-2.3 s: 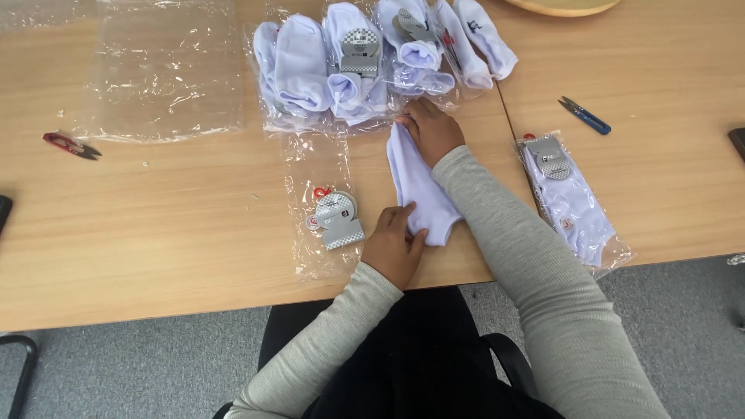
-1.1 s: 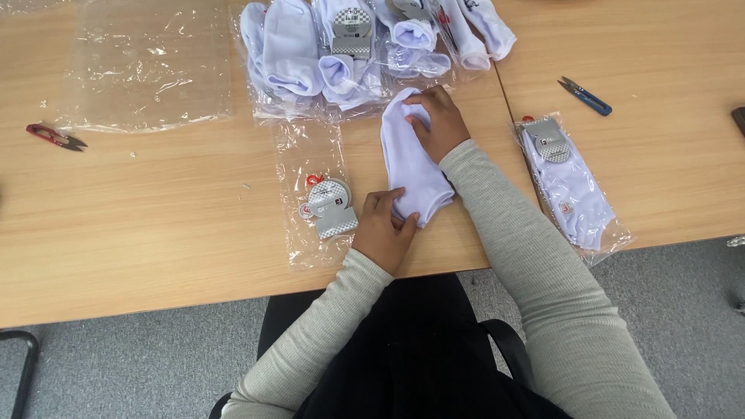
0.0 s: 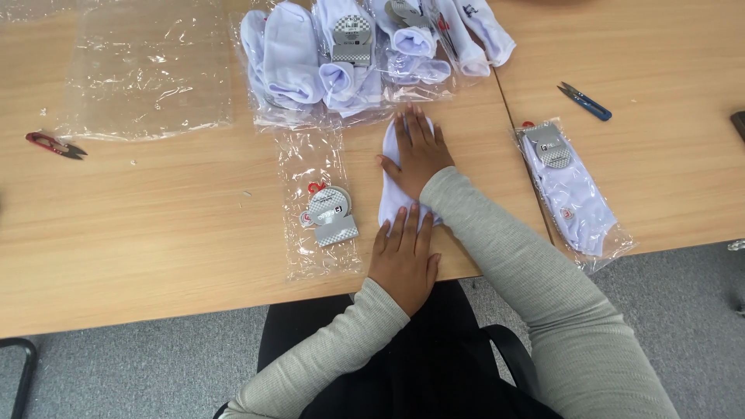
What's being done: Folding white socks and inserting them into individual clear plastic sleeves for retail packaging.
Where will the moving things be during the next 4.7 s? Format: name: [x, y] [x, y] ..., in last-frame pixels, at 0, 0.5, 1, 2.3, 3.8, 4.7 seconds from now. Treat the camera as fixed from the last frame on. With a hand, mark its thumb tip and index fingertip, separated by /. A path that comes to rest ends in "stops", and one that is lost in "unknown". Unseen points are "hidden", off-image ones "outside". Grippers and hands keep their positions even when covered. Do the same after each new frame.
silver checkered header card: [332, 215] [332, 215] [332, 215] [316, 170] [315, 186] [315, 186]
small round red and white sticker: [306, 219] [306, 219] [306, 219] [304, 217] [398, 193] [396, 196]
left hand: [436, 256]/[428, 215] [446, 314]/[453, 266] [308, 238]/[300, 210] [307, 242]/[284, 208] [406, 272]/[408, 255] [418, 258]/[402, 222]
right hand: [379, 157]/[398, 117] [398, 142]/[396, 123] [345, 248]/[328, 225] [309, 222]/[312, 216] [395, 189]/[391, 185] [390, 195]/[387, 193]

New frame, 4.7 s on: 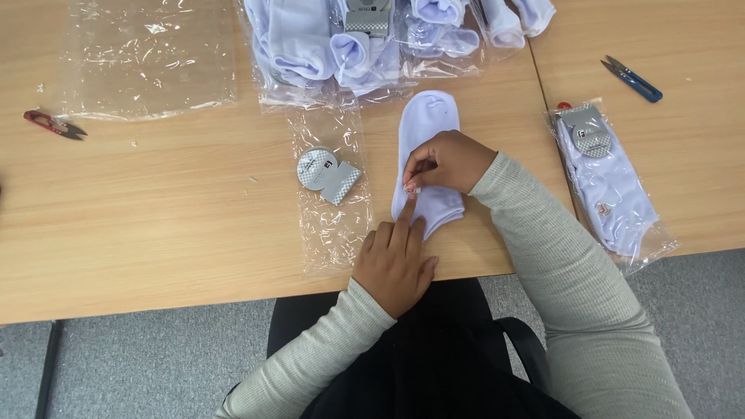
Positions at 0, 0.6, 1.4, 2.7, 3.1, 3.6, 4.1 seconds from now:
silver checkered header card: [327, 175] [327, 175] [327, 175] [327, 175] [339, 182] [338, 169] [530, 42]
left hand: [437, 259]/[420, 219] [435, 260]/[421, 221] [433, 262]/[419, 224] [346, 244]/[351, 231] [363, 245]/[344, 226] [355, 235]/[338, 218] [364, 145]/[370, 136]
right hand: [408, 187]/[405, 185] [404, 190]/[408, 187] [405, 189]/[415, 158] [397, 149]/[400, 146] [342, 213]/[359, 169] [358, 190]/[365, 127] [555, 30]/[558, 4]

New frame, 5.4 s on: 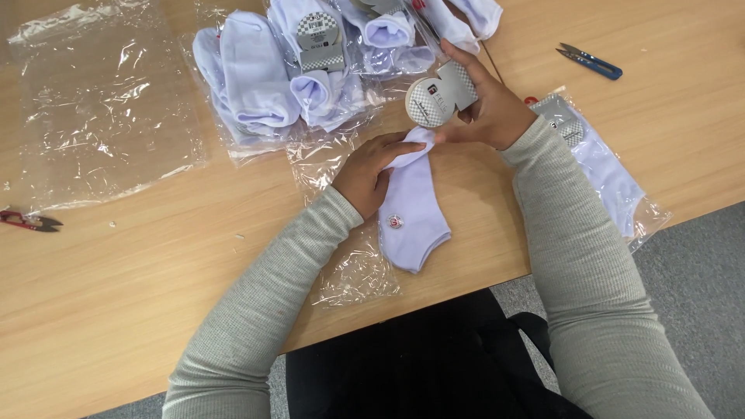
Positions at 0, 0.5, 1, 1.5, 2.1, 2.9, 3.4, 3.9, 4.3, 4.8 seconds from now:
pair of white ankle socks: [413, 198] [413, 198] [411, 199] [409, 200] [403, 199] [400, 197] [446, 202] [429, 257] [447, 239] [430, 259]
silver checkered header card: [441, 94] [440, 101] [438, 100] [416, 119] [404, 130] [394, 134] [403, 154] [371, 229] [408, 194] [386, 213]
small round red and white sticker: [395, 221] [394, 222] [394, 221] [394, 223] [393, 223] [393, 219] [448, 223] [435, 273] [454, 257] [437, 275]
small red plastic hook: [340, 222] [340, 222] [340, 222] [340, 222] [340, 222] [340, 222] [340, 222] [357, 207] [355, 189] [378, 176]
left hand: [379, 172]/[420, 148] [388, 178]/[420, 147] [386, 176]/[418, 148] [387, 158]/[388, 150] [386, 142]/[368, 136] [369, 133]/[352, 128] [326, 211]/[332, 180] [339, 245]/[338, 194] [341, 242]/[349, 198] [345, 241]/[341, 201]
right hand: [435, 135]/[441, 43] [444, 136]/[429, 74] [457, 129]/[424, 83] [443, 143]/[400, 120] [429, 132]/[398, 141] [383, 142]/[380, 127] [401, 162]/[390, 151] [374, 234]/[352, 215] [408, 200]/[389, 184] [393, 206]/[375, 188]

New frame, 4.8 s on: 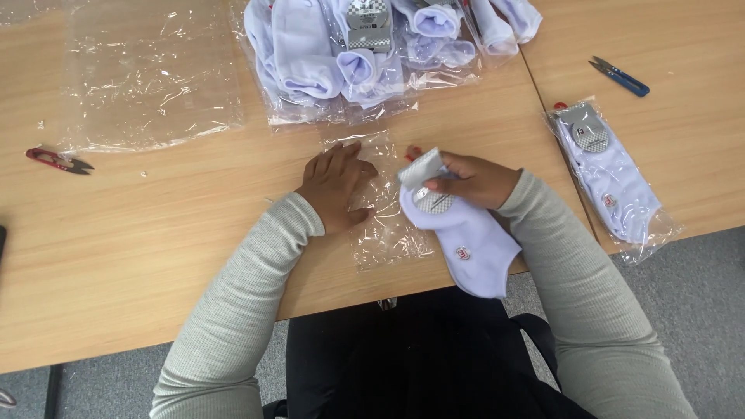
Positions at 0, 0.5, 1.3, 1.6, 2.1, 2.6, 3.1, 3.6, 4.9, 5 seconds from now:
pair of white ankle socks: [463, 230] [535, 199] [467, 326] [476, 331] [475, 331] [475, 329] [462, 331] [443, 307] [450, 295] [447, 297]
silver checkered header card: [427, 182] [567, 109] [423, 276] [439, 284] [439, 281] [441, 286] [433, 285] [429, 264] [436, 253] [434, 257]
small round red and white sticker: [462, 253] [517, 228] [504, 364] [500, 371] [494, 373] [491, 368] [480, 374] hidden hidden hidden
small red plastic hook: [413, 154] [437, 141] stops
narrow clear plastic sleeve: [380, 196] [378, 196] [368, 198] [370, 203] [372, 200] [374, 204] [385, 210] [392, 212] [377, 202] [378, 201]
left hand: [372, 214]/[373, 175] [389, 240]/[389, 214] [419, 303]/[397, 216] [403, 284]/[398, 257] [401, 279]/[396, 267] [400, 274]/[395, 270] [411, 258]/[407, 260] [407, 245]/[386, 237] [415, 238]/[421, 219] [416, 238]/[418, 222]
right hand: [427, 182]/[409, 164] [537, 151]/[553, 154] [421, 278]/[413, 264] [435, 290]/[439, 257] [440, 283]/[443, 259] [444, 278]/[440, 261] [451, 281]/[463, 259] [447, 257]/[464, 253] [452, 248]/[472, 236] [451, 250]/[469, 239]

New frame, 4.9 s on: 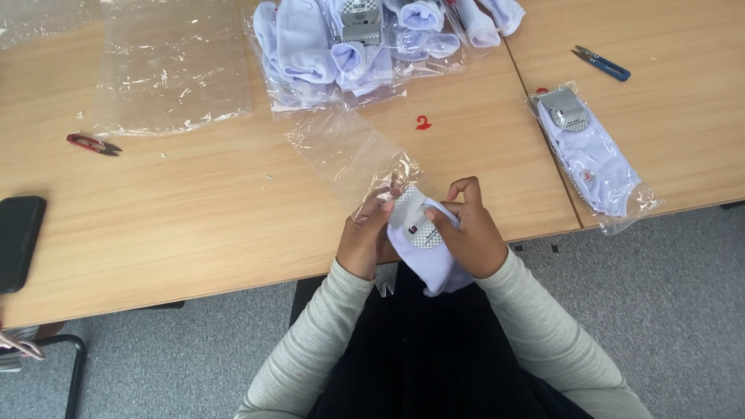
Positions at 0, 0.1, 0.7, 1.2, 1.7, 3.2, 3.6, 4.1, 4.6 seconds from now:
pair of white ankle socks: [428, 256] [426, 257] [420, 245] [413, 242] [407, 245] [387, 216] [387, 218] [366, 202] [358, 192]
silver checkered header card: [416, 218] [414, 221] [403, 204] [394, 200] [382, 207] [355, 177] [347, 178] [326, 166] [326, 158]
small round red and white sticker: hidden hidden hidden [422, 275] [425, 283] hidden [411, 238] hidden hidden
narrow clear plastic sleeve: [354, 159] [355, 160] [368, 160] [360, 158] [313, 157] [299, 166] [300, 160] [312, 168] [309, 161]
left hand: [394, 200]/[402, 186] [395, 202]/[400, 190] [402, 206]/[400, 199] [397, 201]/[374, 173] [341, 204]/[343, 166] [353, 193]/[375, 178] [351, 193]/[375, 176] [355, 184]/[379, 166] [349, 187]/[378, 170]
right hand: [431, 213]/[449, 201] [429, 214]/[446, 204] [419, 219]/[434, 198] [421, 225]/[430, 210] [414, 223]/[427, 211] [385, 242]/[382, 198] [386, 260]/[377, 203] [369, 245]/[360, 193] [382, 267]/[365, 203]

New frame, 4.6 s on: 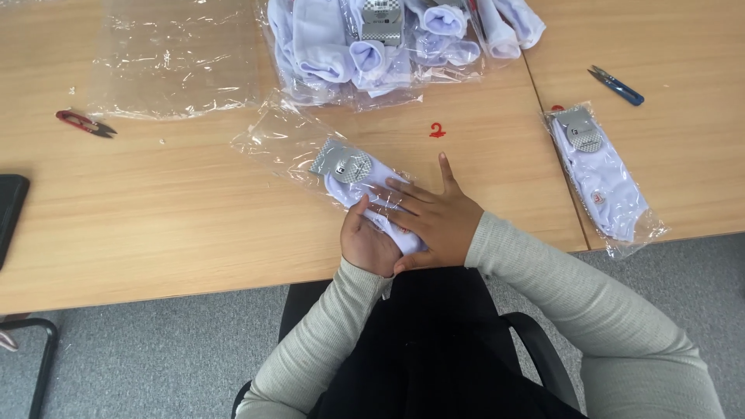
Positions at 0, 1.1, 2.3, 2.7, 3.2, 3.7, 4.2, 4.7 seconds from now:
pair of white ankle socks: [372, 198] [355, 181] [325, 176] [328, 172] [333, 176] [330, 180] [333, 177] [339, 179]
silver checkered header card: [342, 161] [321, 150] [281, 150] [282, 142] [286, 150] [282, 155] [282, 149] [288, 150]
narrow clear plastic sleeve: [324, 162] [343, 175] [333, 178] [335, 174] [335, 177] [334, 181] [338, 178] [346, 182]
left hand: [363, 192]/[393, 176] [373, 187]/[399, 176] [366, 196]/[388, 189] [359, 194]/[387, 184] [359, 192]/[391, 178] [359, 188]/[391, 177] [347, 192]/[384, 180] [346, 193]/[377, 176]
right hand: [393, 278]/[378, 210] [392, 276]/[371, 199] [390, 276]/[371, 209] [384, 265]/[394, 216] [383, 275]/[373, 197] [369, 257]/[355, 207] [416, 231]/[405, 223] [437, 221]/[435, 224]

